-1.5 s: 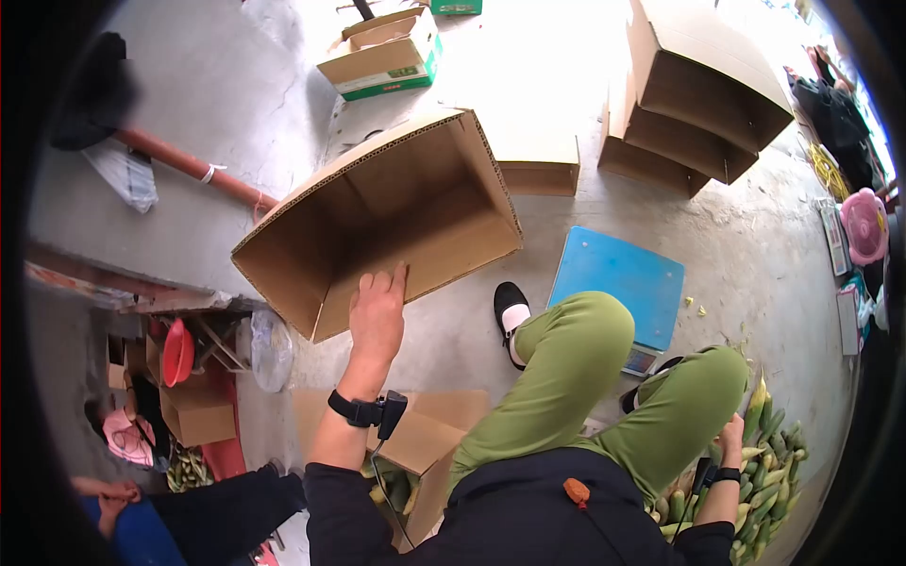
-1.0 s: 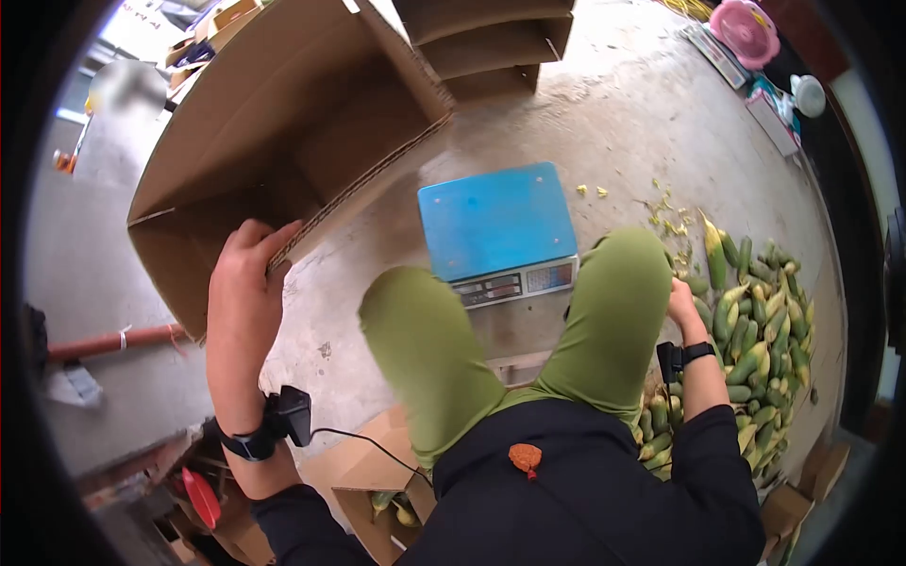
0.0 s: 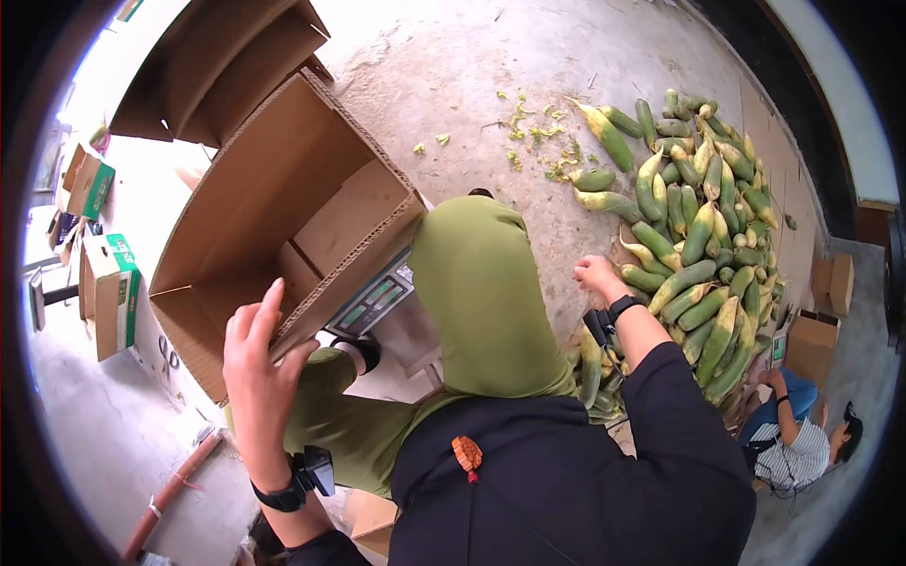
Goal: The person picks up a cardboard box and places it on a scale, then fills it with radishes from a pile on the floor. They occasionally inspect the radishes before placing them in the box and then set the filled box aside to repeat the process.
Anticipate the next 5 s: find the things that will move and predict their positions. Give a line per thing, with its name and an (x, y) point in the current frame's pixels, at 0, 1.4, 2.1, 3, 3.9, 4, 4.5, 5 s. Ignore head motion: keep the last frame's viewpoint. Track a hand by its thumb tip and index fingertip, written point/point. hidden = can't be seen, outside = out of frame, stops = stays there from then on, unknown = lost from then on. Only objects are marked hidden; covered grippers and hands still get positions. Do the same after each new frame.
curved green radish with pale tip: (607, 202) (635, 145) (207, 228) (291, 283) (308, 283) stops
long green radish with yellow tip: (589, 365) (589, 365) (589, 365) (586, 341) (625, 139) (601, 86) (232, 231) (266, 240)
left hand: (300, 351)/(284, 287) (259, 321)/(244, 297) (199, 310)/(175, 259) (273, 304)/(271, 267) (258, 280)/(236, 216) (266, 286)/(231, 208) (205, 312)/(194, 263) (233, 240)/(233, 245)
right hand: (574, 268)/(574, 271) (699, 148)/(686, 140) (249, 72)/(212, 102) (588, 327)/(597, 315) (697, 144)/(688, 127) (713, 101)/(687, 78) (397, 64)/(374, 52) (589, 287)/(592, 281)

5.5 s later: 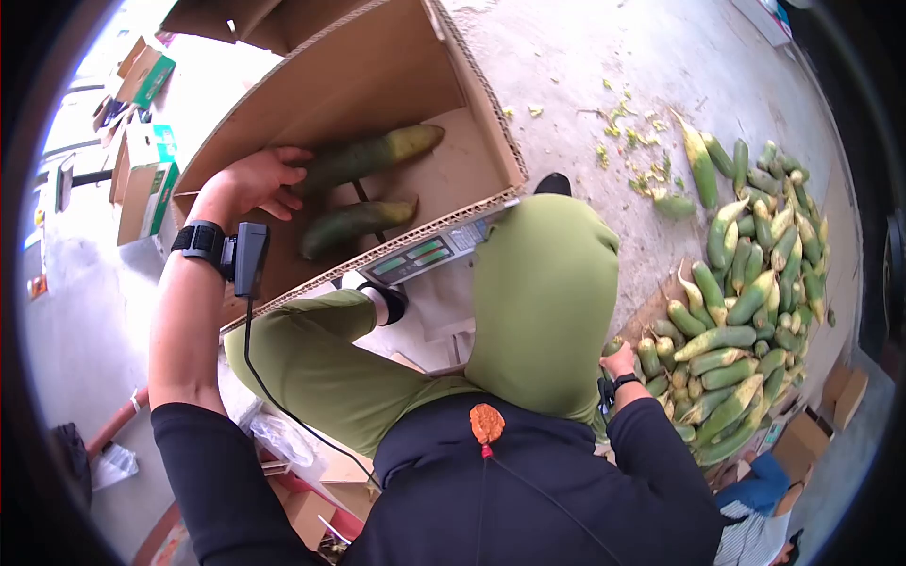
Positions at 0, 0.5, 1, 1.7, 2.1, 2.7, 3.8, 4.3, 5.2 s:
long green radish with yellow tip: (365, 156) (346, 193) stops
glossy plump green radish: (612, 348) (649, 290) (711, 149) (254, 154) (285, 156) (368, 132) hidden (431, 137) (431, 137)
short dark green radish: hidden hidden hidden hidden hidden hidden (552, 343) (575, 324) (230, 157)
left hand: (306, 166)/(308, 152) (289, 253)/(296, 210) (261, 246)/(253, 196) (237, 262)/(228, 153) (223, 246)/(237, 128) (336, 154)/(350, 119) (236, 266)/(233, 232) (213, 271)/(214, 238) (217, 255)/(215, 165)
right hand: (600, 361)/(624, 343) (604, 350)/(615, 337) (770, 187)/(773, 156) (376, 9)/(351, 5) outside/(381, 10) (649, 265)/(651, 252) (569, 359)/(578, 345) (572, 333)/(582, 316) (206, 201)/(211, 45)

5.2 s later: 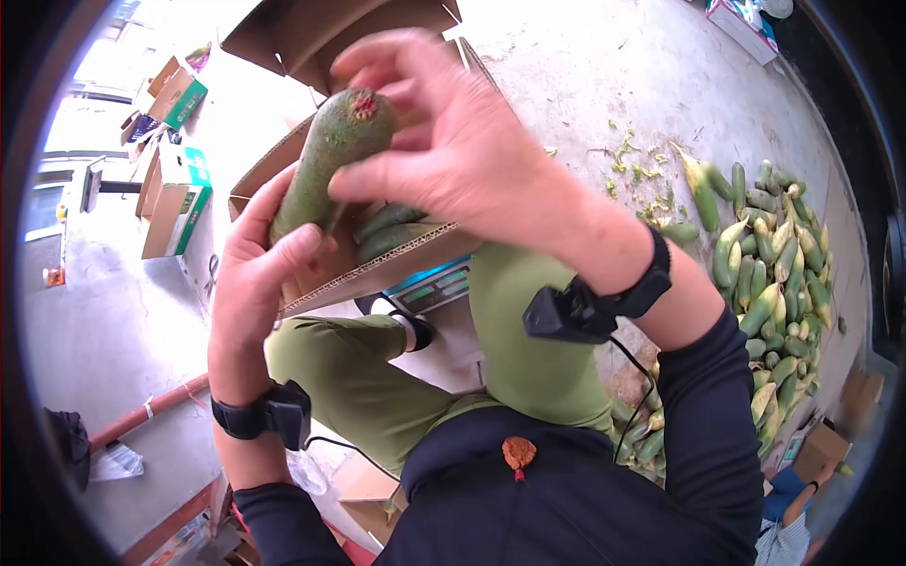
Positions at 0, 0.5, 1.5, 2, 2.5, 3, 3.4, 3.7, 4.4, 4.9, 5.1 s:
short dark green radish: (328, 158) (330, 205) hidden hidden hidden (373, 222) stops
thick green radish: hidden hidden hidden hidden (694, 370) (702, 228) (399, 186) (378, 190) (403, 220) (418, 238) (418, 238)
large green and yellow radish: (734, 347) (734, 347) (732, 355) (709, 329) (709, 329) (709, 329) (709, 329) (709, 329) (709, 329) (710, 331) (715, 323)
left hand: (317, 227)/(308, 165) (316, 232)/(315, 199) (296, 253)/(286, 225) (295, 254)/(289, 229) (297, 252)/(290, 228) (322, 245)/(312, 207) (406, 234)/(342, 120) (374, 222)/(363, 171) (395, 202)/(398, 154) (369, 233)/(367, 198) (361, 235)/(357, 198)
right hand: (350, 168)/(358, 68) (631, 281)/(635, 275) (690, 360)/(689, 375) (689, 325)/(686, 332) (690, 360)/(711, 367) (698, 242)/(711, 223) (497, 156)/(463, 93) (572, 101)/(571, 54) (683, 322)/(683, 323) (700, 309)/(683, 316) (712, 311)/(698, 312)

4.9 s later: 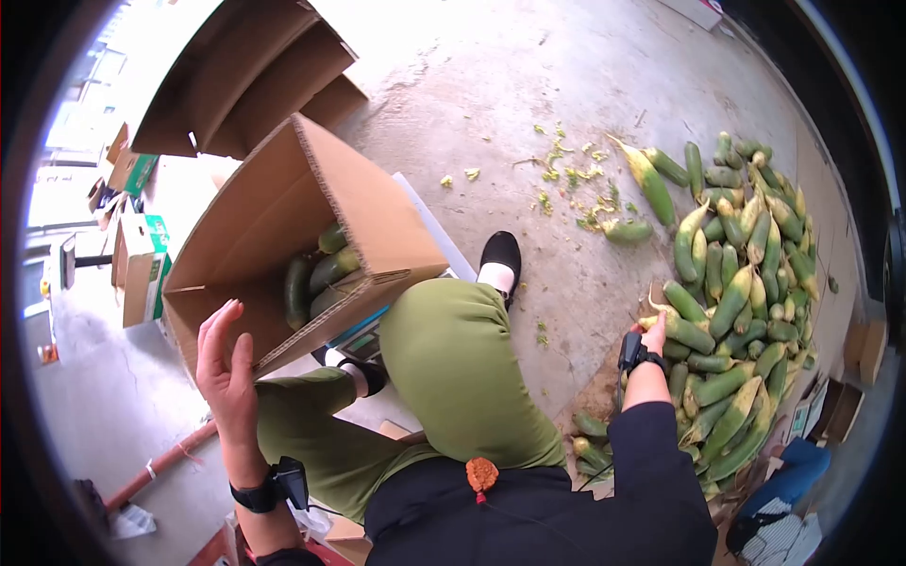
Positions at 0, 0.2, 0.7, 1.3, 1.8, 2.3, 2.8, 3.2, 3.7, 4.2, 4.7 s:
large green and yellow radish: (679, 333) (678, 329) (340, 134) (218, 323) (312, 287) hidden hidden hidden hidden hidden hidden
stubby light green radish: hidden hidden hidden hidden hidden hidden hidden (635, 403) (619, 315) (335, 216) (255, 302)
left hand: (243, 335)/(235, 304) (238, 338)/(227, 306) (192, 359)/(154, 321) (230, 364)/(210, 317) (265, 340)/(270, 300) (226, 337)/(220, 309) (226, 336)/(221, 312) (225, 335)/(223, 312) (221, 337)/(216, 314) (243, 356)/(189, 292) (253, 346)/(244, 301)
right hand: (666, 310)/(647, 320) (674, 315)/(658, 319) (509, 285)/(495, 174) (218, 236)/(238, 230) (593, 311)/(591, 313) (642, 383)/(650, 379) (620, 386)/(627, 370) (607, 399)/(607, 399) (655, 315)/(653, 314) (337, 189)/(321, 197) (613, 267)/(613, 261)

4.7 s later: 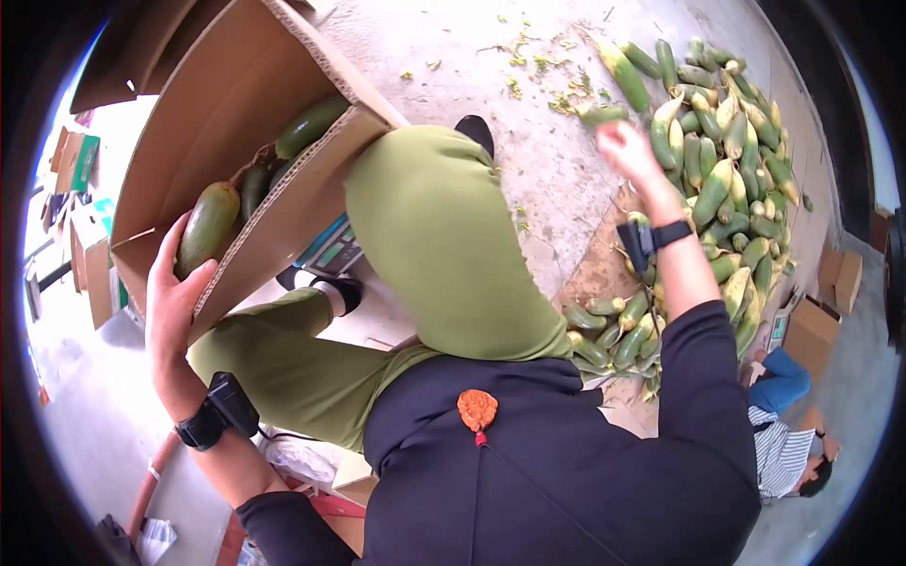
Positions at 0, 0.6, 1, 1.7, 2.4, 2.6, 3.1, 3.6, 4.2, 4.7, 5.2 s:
stubby light green radish: (208, 226) (238, 190) (259, 168) (259, 168) hidden hidden hidden hidden hidden hidden hidden
smooth green radish: (583, 317) (571, 310) (580, 309) outside (260, 157) (303, 140) stops
green radish with sprouts and thin root: (589, 350) (589, 350) (589, 350) (589, 350) (589, 350) (589, 350) (574, 338) (575, 308) (575, 263) outside (105, 74)
left hand: (207, 262)/(192, 213) (157, 246)/(151, 225) (156, 248)/(154, 229) (166, 219)/(95, 145) (220, 210)/(213, 172) (184, 210)/(170, 170) (179, 237)/(167, 212) (177, 232)/(171, 210) (172, 233)/(168, 213) (172, 232)/(142, 179) (146, 162)/(168, 140)
right hand: (599, 138)/(598, 132) (570, 320)/(578, 300) (574, 292)/(586, 280) unknown

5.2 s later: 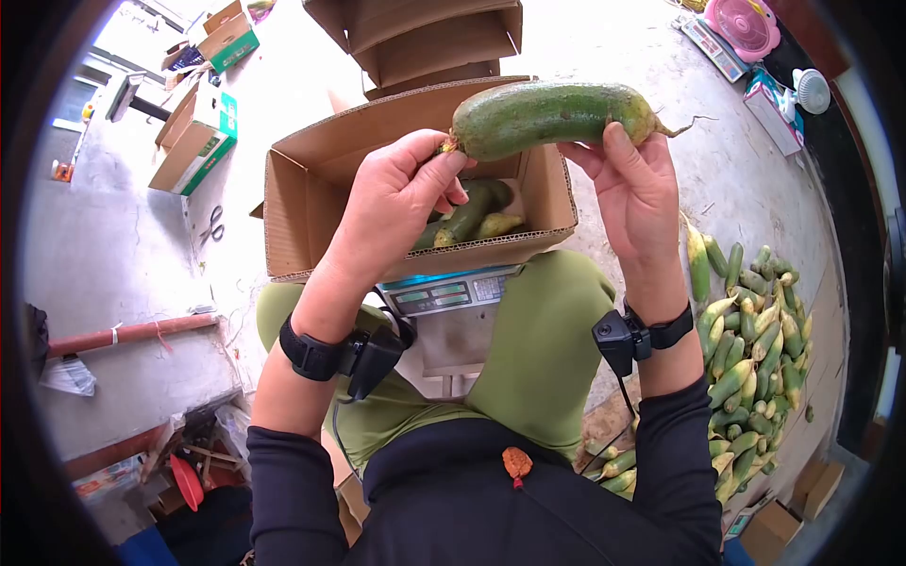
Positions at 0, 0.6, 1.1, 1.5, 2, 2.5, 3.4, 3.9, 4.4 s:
green radish with sprouts and thin root: (555, 117) (456, 138) (494, 229) hidden hidden hidden hidden hidden hidden
long thick green radish with pale end: (701, 476) (701, 476) (701, 476) (701, 476) (715, 470) (706, 479) (759, 329) (386, 210) (410, 247)
left hand: (463, 158)/(470, 155) (379, 191)/(365, 207) (219, 252)/(201, 229) (228, 233)/(233, 201) (281, 211)/(281, 182) (305, 212)/(306, 185) (292, 253)/(278, 229) (288, 246)/(270, 223) (289, 245)/(267, 219)
right hand: (618, 125)/(610, 100) (469, 152)/(473, 89) (579, 129)/(574, 116) (675, 354)/(677, 352) (706, 475)/(716, 483) (687, 481)/(702, 495) (782, 329)/(790, 310) (379, 180)/(370, 118) (410, 204)/(409, 170)

